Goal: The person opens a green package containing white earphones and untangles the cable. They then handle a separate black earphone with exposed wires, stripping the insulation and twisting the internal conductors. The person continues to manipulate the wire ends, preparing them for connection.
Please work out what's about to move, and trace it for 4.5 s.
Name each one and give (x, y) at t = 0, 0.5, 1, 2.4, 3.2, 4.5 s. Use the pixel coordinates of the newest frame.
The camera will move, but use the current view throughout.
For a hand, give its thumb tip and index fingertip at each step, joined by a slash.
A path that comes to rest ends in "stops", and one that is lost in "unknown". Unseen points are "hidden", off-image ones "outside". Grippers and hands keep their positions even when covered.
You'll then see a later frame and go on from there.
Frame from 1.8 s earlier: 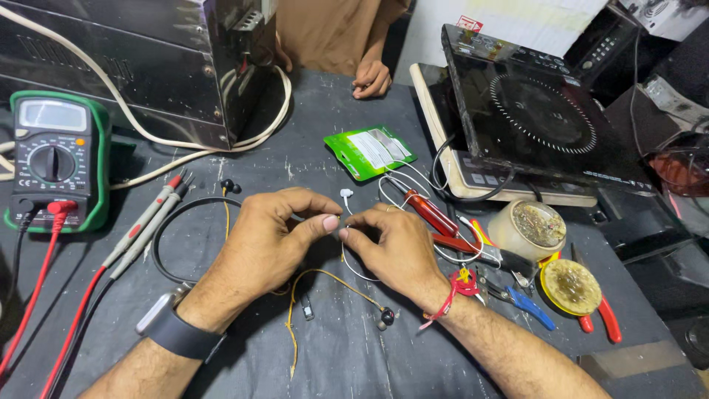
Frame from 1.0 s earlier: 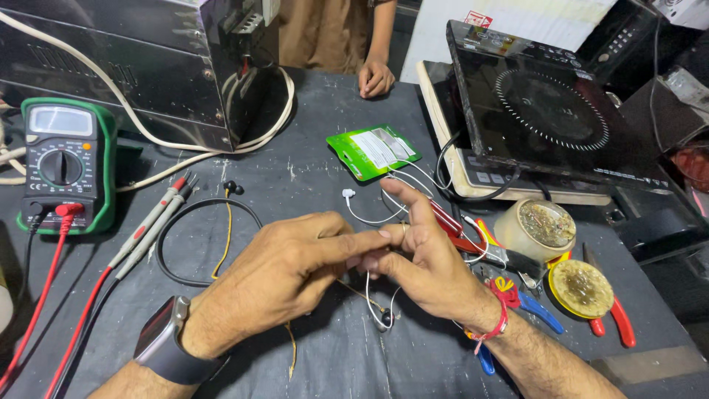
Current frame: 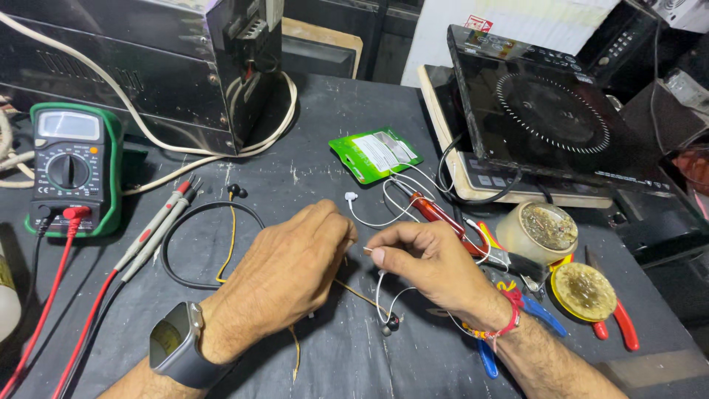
white earbud with short cut wire: (399, 295) (403, 305) (406, 317) (382, 271) (412, 274) (374, 269)
left hand: (336, 255)/(340, 236) (354, 250)/(358, 228) (358, 260)/(361, 247) (339, 224)/(347, 227) (349, 254)/(361, 240) (344, 249)/(357, 239)
right hand: (376, 257)/(367, 250) (379, 255)/(375, 245) (376, 257)/(367, 253) (377, 256)/(372, 246) (383, 270)/(387, 262) (366, 278)/(376, 260)

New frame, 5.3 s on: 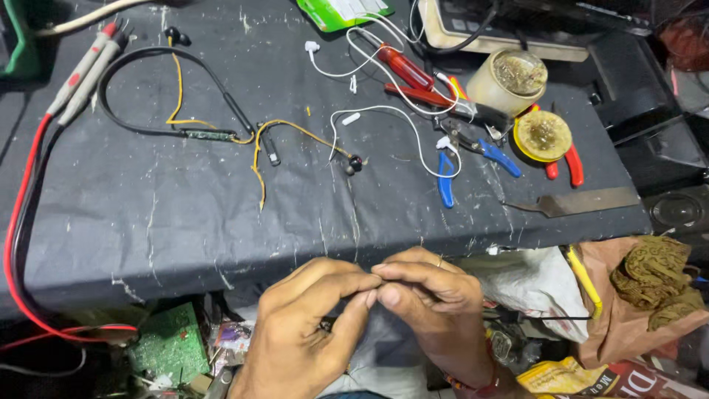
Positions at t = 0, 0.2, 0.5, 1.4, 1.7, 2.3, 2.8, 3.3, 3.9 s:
small black earphone end cap: hidden (376, 291) (375, 290) (303, 249) (315, 255) (326, 263) (326, 269) (328, 263) (335, 258)
small steel scalpel blade: hidden (400, 151) (400, 151) (389, 151) (372, 184) (333, 264) (334, 270) (336, 264) (341, 257)
left hand: (364, 298)/(364, 275) (369, 300)/(360, 262) (371, 302)/(366, 276) (296, 255)/(309, 242) (306, 260)/(313, 247) (317, 265)/(320, 251) (323, 269)/(325, 257) (320, 264)/(328, 253) (326, 257)/(332, 249)
right hand: (386, 291)/(380, 273) (387, 291)/(380, 281) (390, 285)/(380, 280) (396, 154)/(401, 148) (399, 184)/(397, 177) (347, 270)/(338, 263) (344, 271)/(336, 271) (345, 260)/(338, 263) (347, 259)/(343, 262)

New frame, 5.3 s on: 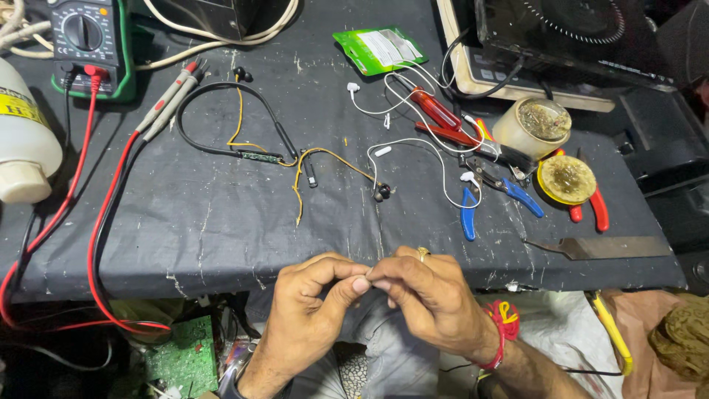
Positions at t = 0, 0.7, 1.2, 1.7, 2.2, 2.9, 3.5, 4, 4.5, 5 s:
small black earphone end cap: (368, 277) (360, 269) (340, 269) (309, 248) (337, 273) hidden hidden hidden hidden (320, 266)
grey multimeter probe with black lead: (172, 106) (172, 106) (172, 106) (172, 106) (172, 106) (172, 106) (192, 81) (156, 62) (397, 230) (367, 285)
left hand: (365, 281)/(367, 274) (354, 275)/(360, 271) (339, 271)/(339, 263) (308, 250)/(302, 253) (329, 270)/(328, 262) (116, 151)/(105, 153) (159, 78)/(158, 89) (145, 92)/(146, 104) (355, 268)/(357, 248) (321, 273)/(326, 255)
right hand: (382, 281)/(374, 274) (415, 233)/(421, 211) (454, 178)/(460, 173) (501, 216)/(513, 215) (526, 293)/(524, 293) (371, 326)/(382, 326) (348, 314)/(368, 317) (344, 307)/(363, 313) (410, 227)/(395, 201) (377, 293)/(365, 265)

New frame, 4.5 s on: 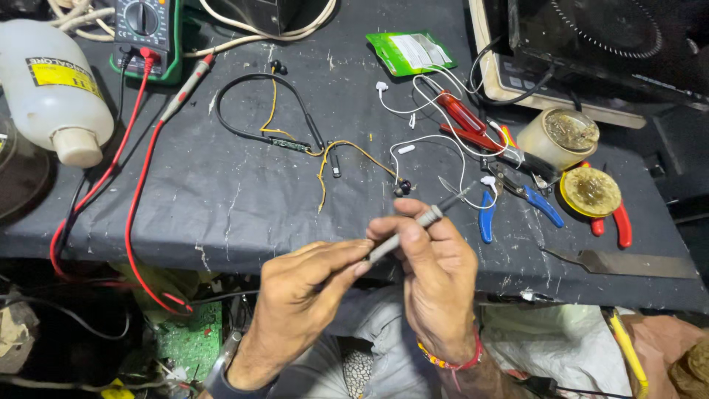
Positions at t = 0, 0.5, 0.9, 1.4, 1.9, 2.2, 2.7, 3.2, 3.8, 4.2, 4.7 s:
small black earphone end cap: hidden (327, 262) (333, 267) (337, 266) (342, 265) (339, 264) (339, 263) (341, 264) (345, 266) (348, 265) (353, 256)
grey multimeter probe with black lead: (403, 234) (369, 282) (361, 276) (359, 275) (378, 276) (352, 271) (350, 268) (350, 269) (353, 270) (355, 270) (363, 260)
left hand: (360, 265)/(362, 246) (327, 269)/(333, 252) (333, 274)/(340, 257) (333, 271)/(342, 258) (333, 268)/(343, 256) (330, 267)/(334, 255) (331, 268)/(337, 258) (330, 267)/(338, 257) (337, 268)/(345, 262) (341, 267)/(347, 261) (343, 263)/(346, 251)
right hand: (416, 231)/(404, 206) (379, 293)/(370, 264) (369, 289)/(362, 257) (366, 288)/(358, 255) (384, 283)/(375, 261) (365, 281)/(358, 258) (364, 279)/(352, 253) (366, 281)/(351, 254) (366, 285)/(356, 258) (372, 281)/(358, 254) (372, 270)/(368, 253)

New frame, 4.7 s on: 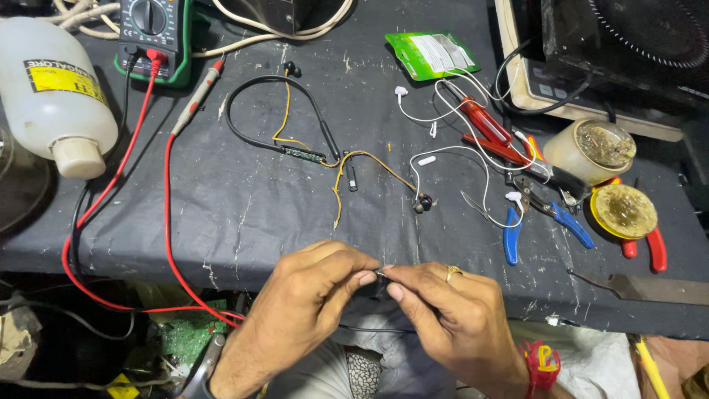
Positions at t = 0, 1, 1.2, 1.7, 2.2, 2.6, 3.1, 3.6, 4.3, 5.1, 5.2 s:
grey multimeter probe with black lead: (390, 279) (397, 269) (399, 266) (396, 271) (378, 271) (377, 266) (385, 267) (394, 267) (387, 268) (378, 256) (375, 257)
left hand: (366, 279)/(370, 267) (354, 280)/(370, 255) (371, 278)/(370, 249) (367, 278)/(368, 265) (346, 284)/(364, 262) (342, 291)/(365, 256) (344, 285)/(362, 258) (369, 282)/(367, 247) (349, 279)/(365, 261) (354, 264)/(369, 243) (353, 262)/(366, 240)
right hand: (397, 288)/(393, 270) (381, 269)/(380, 285) (406, 282)/(389, 270) (404, 285)/(401, 264) (385, 284)/(384, 266) (376, 275)/(378, 269) (375, 269)/(382, 283) (405, 282)/(384, 261) (409, 293)/(396, 263) (399, 279)/(399, 267) (396, 276)/(397, 268)

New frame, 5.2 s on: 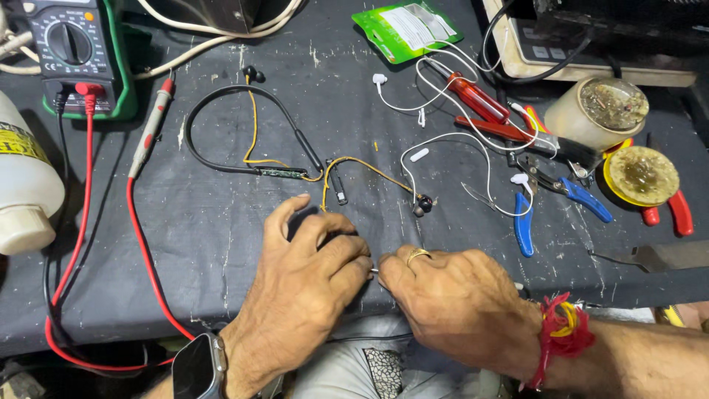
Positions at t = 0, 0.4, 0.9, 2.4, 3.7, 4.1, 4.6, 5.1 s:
small black earphone end cap: hidden hidden hidden hidden hidden (323, 259) (340, 266) (346, 261)
grey multimeter probe with black lead: (378, 272) (370, 275) hidden (370, 270) (378, 274) (400, 251) (390, 289) (376, 278)
left hand: (355, 286)/(366, 262) (356, 296)/(357, 271) (353, 299)/(352, 274) (353, 279)/(359, 242) (349, 288)/(331, 287) (329, 265)/(335, 251) (341, 276)/(356, 255) (329, 262)/(357, 253)
right hand: (403, 289)/(402, 281) (381, 290)/(393, 286) (364, 279)/(380, 294) (370, 274)/(389, 273) (389, 270)/(402, 257) (405, 265)/(402, 243) (391, 295)/(386, 270) (383, 290)/(381, 269)

